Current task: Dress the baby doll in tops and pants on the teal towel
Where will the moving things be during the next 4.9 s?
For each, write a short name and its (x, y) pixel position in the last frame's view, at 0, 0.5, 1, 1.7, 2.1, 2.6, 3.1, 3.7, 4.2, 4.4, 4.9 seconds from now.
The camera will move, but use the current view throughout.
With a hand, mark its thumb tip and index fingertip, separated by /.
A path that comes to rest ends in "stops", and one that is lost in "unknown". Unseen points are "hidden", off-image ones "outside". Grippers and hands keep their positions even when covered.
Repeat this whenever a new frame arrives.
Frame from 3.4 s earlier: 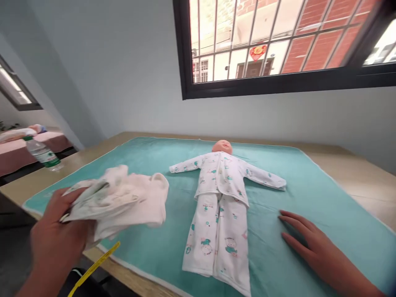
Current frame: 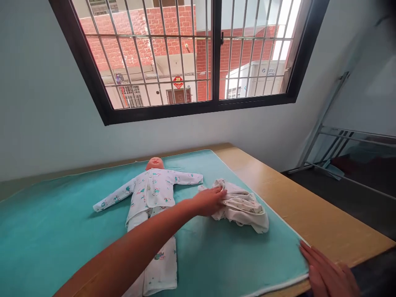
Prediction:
bundle of cream baby clothes: (238, 206) (231, 203) stops
white baby top with teal print: (152, 189) (152, 189) (152, 189) (152, 179) (152, 180) (152, 181) (151, 183) (152, 182) stops
left hand: (220, 206)/(226, 191) (131, 193)/(134, 186) (143, 208)/(146, 193) (137, 181)/(141, 180) (143, 175)/(143, 172) (145, 178)/(147, 176) (145, 188)/(146, 189) (151, 187)/(148, 190) (150, 184)/(151, 187) stops
right hand: (308, 273)/(299, 252) (262, 225)/(261, 207) (142, 188)/(143, 177) (140, 197)/(146, 179) (146, 188)/(151, 186) (144, 194)/(152, 194) (151, 191)/(156, 196) (153, 184)/(157, 188) (152, 184)/(156, 185) stops

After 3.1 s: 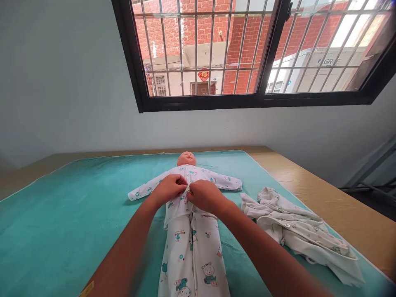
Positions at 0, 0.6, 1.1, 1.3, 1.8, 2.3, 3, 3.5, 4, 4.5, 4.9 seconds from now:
left hand: (186, 188)/(187, 190) (192, 189)/(187, 191) (192, 185)/(191, 188) (190, 184)/(191, 190) (189, 184)/(190, 191) (191, 184)/(193, 188) (189, 182)/(188, 187) stops
right hand: (191, 193)/(195, 199) (193, 186)/(198, 191) (193, 185)/(195, 186) (192, 185)/(196, 186) (194, 182)/(195, 185) (195, 182)/(195, 182) (194, 182)/(190, 183) stops

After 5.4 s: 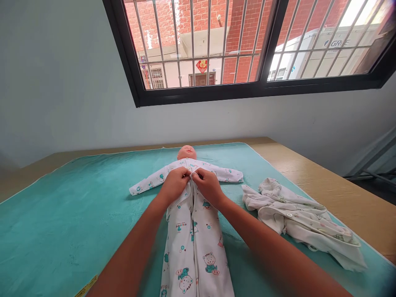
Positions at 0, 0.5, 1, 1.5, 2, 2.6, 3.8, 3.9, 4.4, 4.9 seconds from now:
left hand: (189, 176)/(193, 180) (191, 176)/(198, 168) (192, 176)/(199, 169) (187, 173)/(194, 169) (184, 173)/(182, 177) (185, 170)/(190, 167) stops
right hand: (194, 174)/(196, 182) (198, 173)/(203, 179) (195, 171)/(196, 177) (197, 173)/(202, 176) (210, 174)/(204, 170) (188, 167)/(190, 170) stops

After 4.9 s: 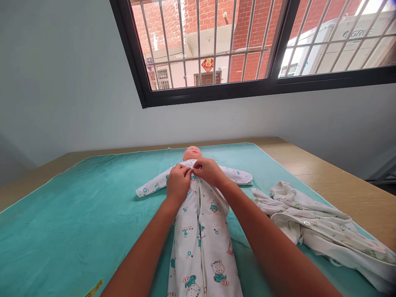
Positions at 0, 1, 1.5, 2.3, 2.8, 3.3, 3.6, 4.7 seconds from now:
left hand: (190, 170)/(193, 170) (190, 170)/(194, 170) (190, 170)/(193, 171) (180, 167)/(181, 170) (191, 163)/(193, 161) stops
right hand: (194, 170)/(196, 174) (195, 170)/(195, 172) (193, 168)/(194, 173) (209, 166)/(213, 169) (195, 160)/(194, 161) (195, 162)/(194, 164) (197, 161)/(193, 163) (197, 159)/(196, 161)

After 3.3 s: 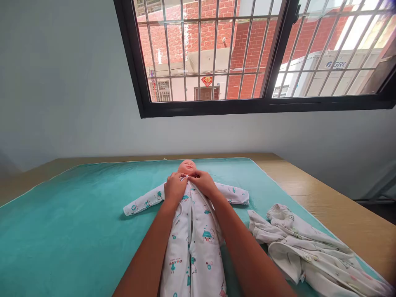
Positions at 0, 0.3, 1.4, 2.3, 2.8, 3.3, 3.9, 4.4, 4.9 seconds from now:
white baby top with teal print: (189, 181) (189, 182) (190, 182) (189, 182) (189, 182) (201, 184) (217, 200) (216, 199) (221, 202)
left hand: (186, 177)/(187, 177) (185, 177)/(188, 176) (186, 177)/(188, 176) (183, 176)/(186, 178) (184, 176)/(187, 177) (171, 174)/(174, 175) (156, 182)/(156, 178) (147, 188)/(153, 180) (171, 179)/(173, 178)
right hand: (189, 178)/(188, 180) (191, 177)/(188, 179) (192, 174)/(191, 176) (189, 178)/(193, 181) (190, 177)/(193, 179) (202, 171)/(203, 174) (226, 178)/(226, 178) (222, 175)/(224, 181) (225, 191)/(230, 190)

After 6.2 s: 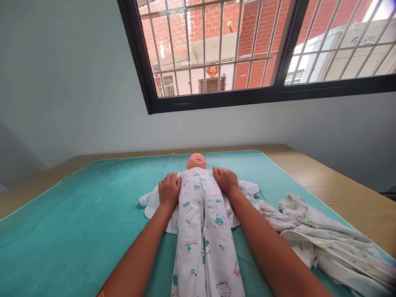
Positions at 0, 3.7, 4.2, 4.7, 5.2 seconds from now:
white baby top with teal print: (231, 203) (180, 207) (171, 211) (174, 210) (234, 198)
baby doll: (202, 217) hidden (206, 208) (206, 213) (206, 213)
left hand: (178, 179)/(177, 176) (160, 183)/(163, 189) (142, 181)/(148, 183) (145, 181)/(150, 184) (188, 179)/(190, 180)

